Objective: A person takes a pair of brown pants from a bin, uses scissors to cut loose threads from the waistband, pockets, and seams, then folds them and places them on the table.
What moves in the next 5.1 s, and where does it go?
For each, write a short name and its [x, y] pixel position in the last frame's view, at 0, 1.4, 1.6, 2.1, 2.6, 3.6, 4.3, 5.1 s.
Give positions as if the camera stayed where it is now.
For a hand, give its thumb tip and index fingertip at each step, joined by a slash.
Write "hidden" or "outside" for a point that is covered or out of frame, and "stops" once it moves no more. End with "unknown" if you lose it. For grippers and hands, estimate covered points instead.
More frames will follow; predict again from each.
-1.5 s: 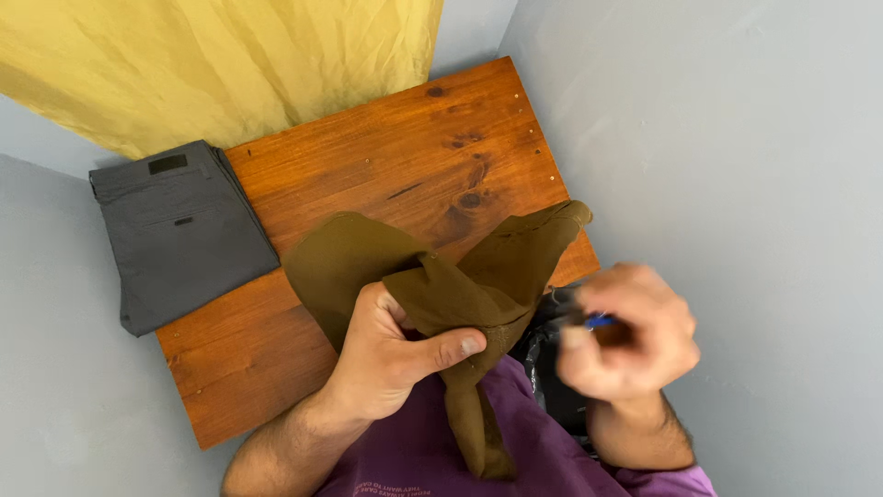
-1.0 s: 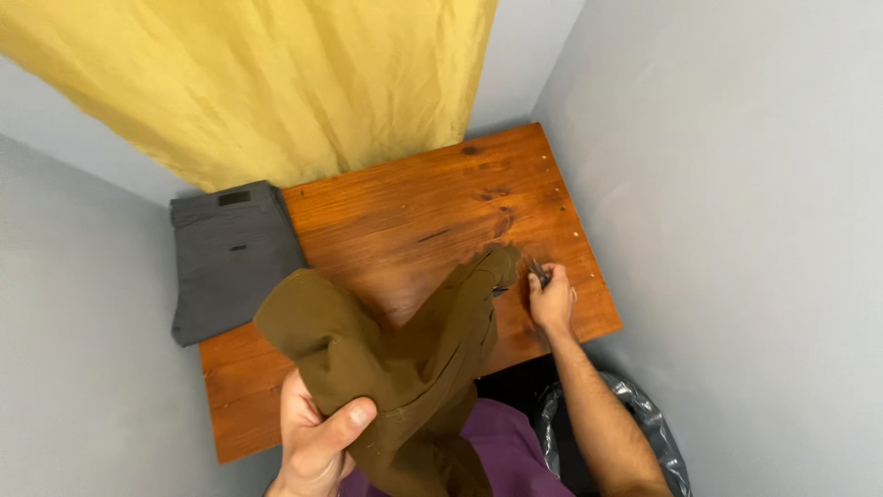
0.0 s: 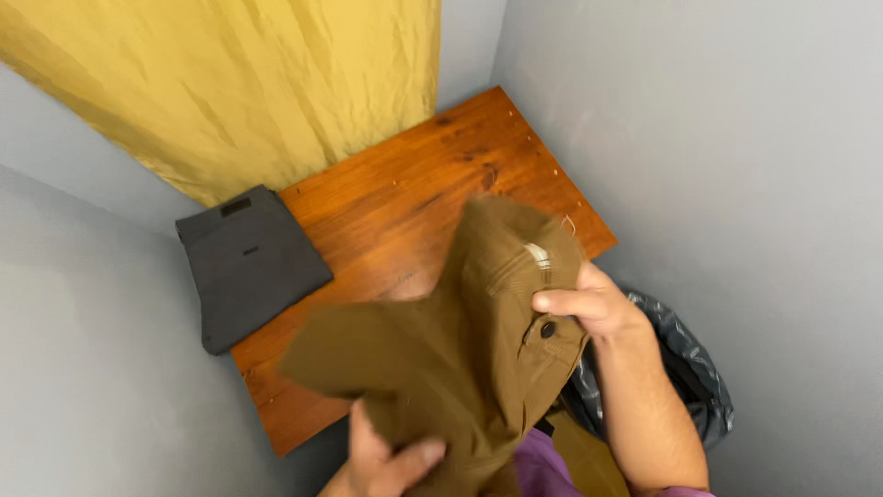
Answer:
brown pants: [455, 352] [501, 394] [472, 367] [472, 342] [472, 339] [478, 347] [485, 376] [500, 396]
left hand: [437, 447]/[401, 399] [478, 389]/[472, 391] [497, 402]/[496, 410] [483, 340]/[486, 305] [376, 412]/[408, 407] [459, 403]/[444, 327] [463, 410]/[463, 336] [476, 408]/[477, 338]
right hand: [542, 311]/[521, 280] [501, 368]/[510, 378] [486, 380]/[523, 386] [453, 460]/[444, 463] [481, 423]/[489, 424] [476, 378]/[468, 374] [490, 383]/[488, 382] [499, 390]/[496, 383]

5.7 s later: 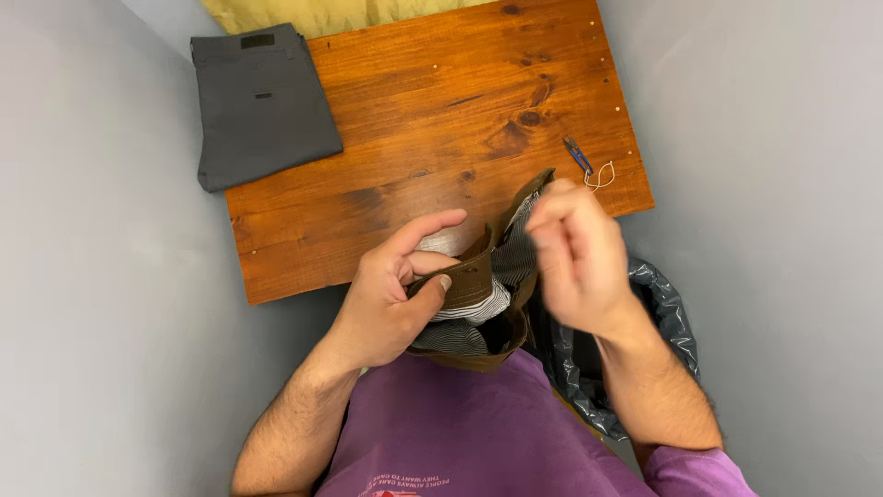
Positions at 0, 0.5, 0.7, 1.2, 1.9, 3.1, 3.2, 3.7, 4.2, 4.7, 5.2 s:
brown pants: [476, 287] [475, 282] [482, 273] [487, 254] [466, 231] [460, 269] [459, 277] [445, 297] [446, 286] [432, 256] [409, 279]
blue thread snips with string loop: [578, 156] [578, 156] [578, 156] [578, 156] [566, 176] [466, 286] [509, 292] [558, 187] [563, 170] stops
left hand: [448, 292]/[471, 223] [452, 291]/[466, 226] [458, 293]/[472, 230] [446, 284]/[440, 229] [426, 258]/[410, 210] [427, 312]/[425, 258] [425, 315]/[422, 260] [401, 322]/[411, 289] [395, 317]/[417, 297] [395, 319]/[398, 261] [409, 263]/[418, 281]
right hand: [532, 231]/[524, 235] [480, 272]/[480, 263] [489, 262]/[495, 275] [578, 140]/[585, 119] [579, 176]/[559, 175] [479, 309]/[490, 285] [505, 296]/[514, 269] [552, 186]/[558, 177] [483, 233]/[471, 229] [481, 262]/[474, 247] [445, 298]/[434, 279]

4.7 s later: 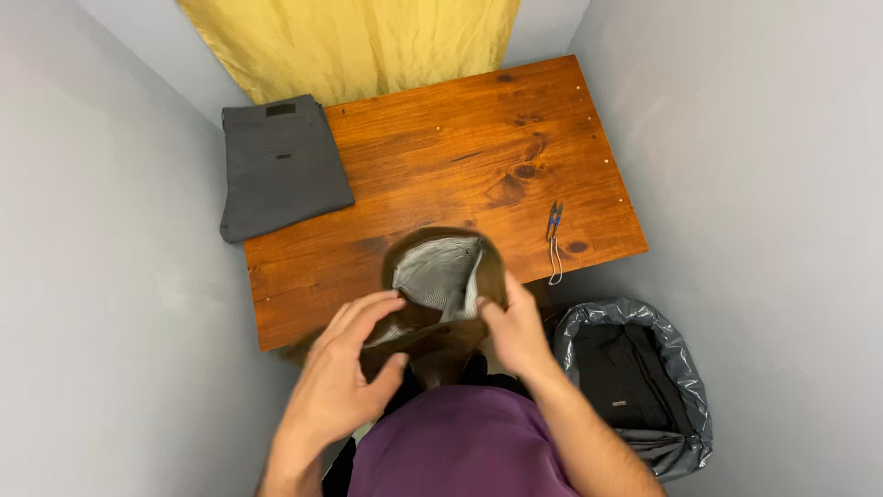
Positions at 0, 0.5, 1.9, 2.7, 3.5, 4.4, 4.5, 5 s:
brown pants: [435, 304] [414, 326] [459, 346] [507, 327] [490, 267] [417, 230] [415, 236] [377, 272]
left hand: [400, 364]/[403, 309] [413, 311]/[422, 328] [460, 364]/[442, 387] [353, 366]/[381, 327] [293, 263]/[283, 301] [392, 317]/[410, 283] [391, 330]/[399, 288] [278, 261]/[306, 253]
right hand: [482, 308]/[474, 293] [448, 343]/[437, 325] [484, 413]/[484, 351] [622, 290]/[608, 294] [708, 210]/[697, 215] [433, 343]/[413, 286] [401, 389]/[391, 299] [455, 229]/[472, 141]

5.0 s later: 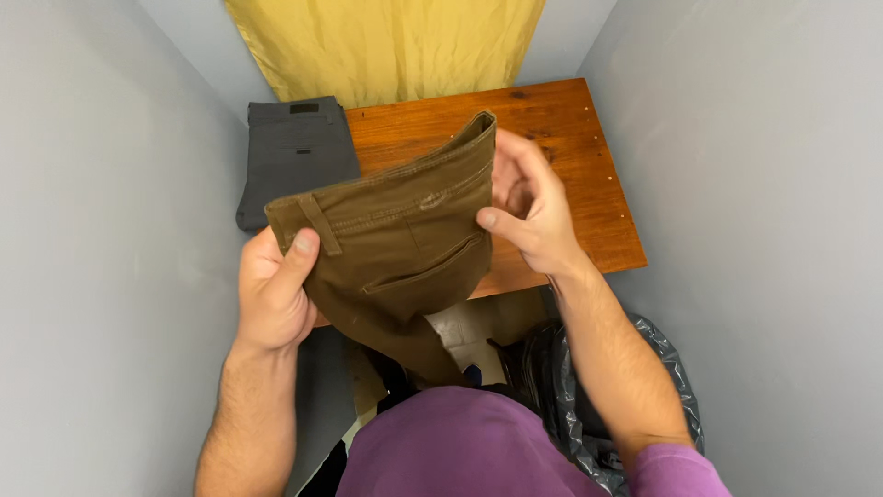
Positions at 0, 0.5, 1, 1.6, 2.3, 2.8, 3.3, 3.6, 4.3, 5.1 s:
brown pants: [400, 248] [388, 294] [414, 272] [431, 285] [448, 284] [434, 262] [461, 275] [456, 298] [463, 248] [410, 162]
left hand: [311, 229]/[337, 225] [301, 282]/[313, 313] [322, 252]/[351, 248] [383, 263]/[406, 276] [401, 268]/[416, 299] [368, 252]/[392, 261] [431, 263]/[444, 263] [455, 284]/[463, 286] [391, 221]/[396, 209] [358, 64]/[319, 8]
right hand: [475, 214]/[496, 135] [413, 256]/[413, 236] [625, 183]/[610, 204] [465, 232]/[470, 241] [482, 238]/[482, 247] [625, 243]/[610, 262] [446, 291]/[459, 245] [445, 277]/[445, 274] [499, 257]/[505, 234] [421, 344]/[416, 308]

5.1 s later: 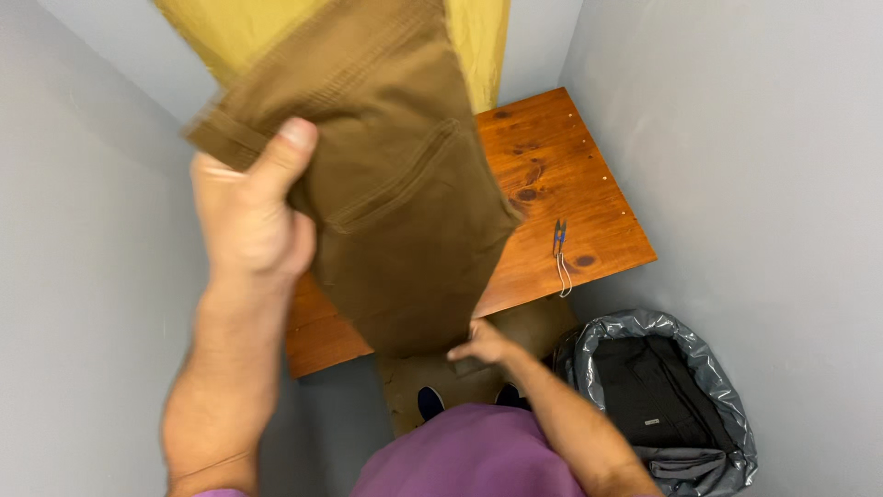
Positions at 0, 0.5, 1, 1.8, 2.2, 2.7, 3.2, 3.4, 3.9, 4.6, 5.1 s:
brown pants: [400, 193] [217, 227] [336, 278] [429, 266] [446, 265] [446, 265] [446, 265] [446, 265] [453, 255] [385, 279] [388, 281]
blue thread snips with string loop: [559, 236] [559, 236] [559, 236] [568, 247] [573, 252] [591, 254] [600, 256] [651, 219] [568, 234] [440, 258] [465, 244]
right hand: [439, 365]/[431, 330] [459, 386]/[452, 374] [651, 295]/[649, 280] [648, 186]/[647, 172] [563, 270]/[574, 272] [599, 281]/[608, 277] [605, 278]/[605, 268] [636, 246]/[635, 231] [633, 202]/[634, 187] [421, 280]/[436, 260] [449, 257]/[450, 265]

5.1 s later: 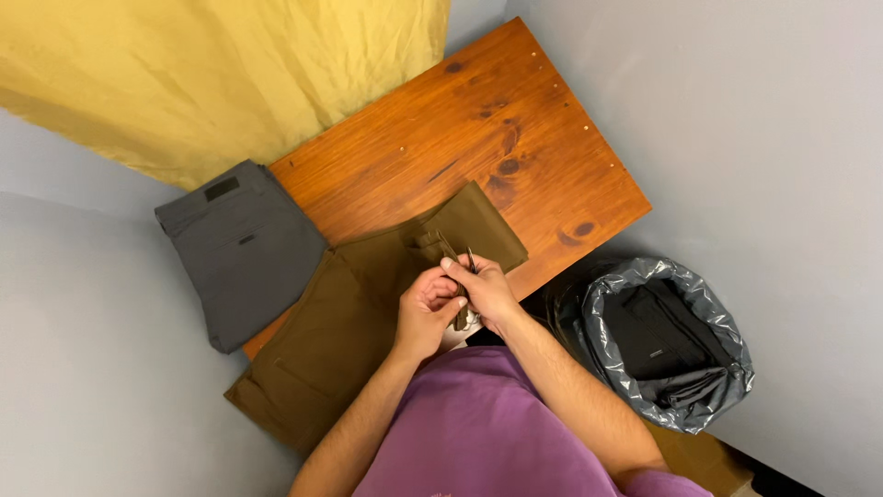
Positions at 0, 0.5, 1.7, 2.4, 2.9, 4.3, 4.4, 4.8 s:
brown pants: [370, 297] [366, 299] [368, 299] [374, 294] [392, 277] [388, 275] [388, 278] [393, 283]
blue thread snips with string loop: [470, 262] [481, 247] [507, 250] [536, 259] [617, 282] [599, 308] [603, 315] [588, 308]
left hand: [467, 305]/[451, 271] [441, 305]/[438, 279] [479, 280]/[471, 269] [482, 294]/[467, 312] [412, 302]/[445, 328] [471, 273]/[488, 286] [474, 268]/[491, 283] [500, 273]/[502, 293]
right hand: [446, 269]/[448, 276] [469, 247]/[463, 257] [477, 264]/[477, 260] [505, 276]/[514, 272] [557, 248]/[588, 286] [530, 276]/[526, 287] [532, 276]/[526, 287] [519, 286]/[532, 285]

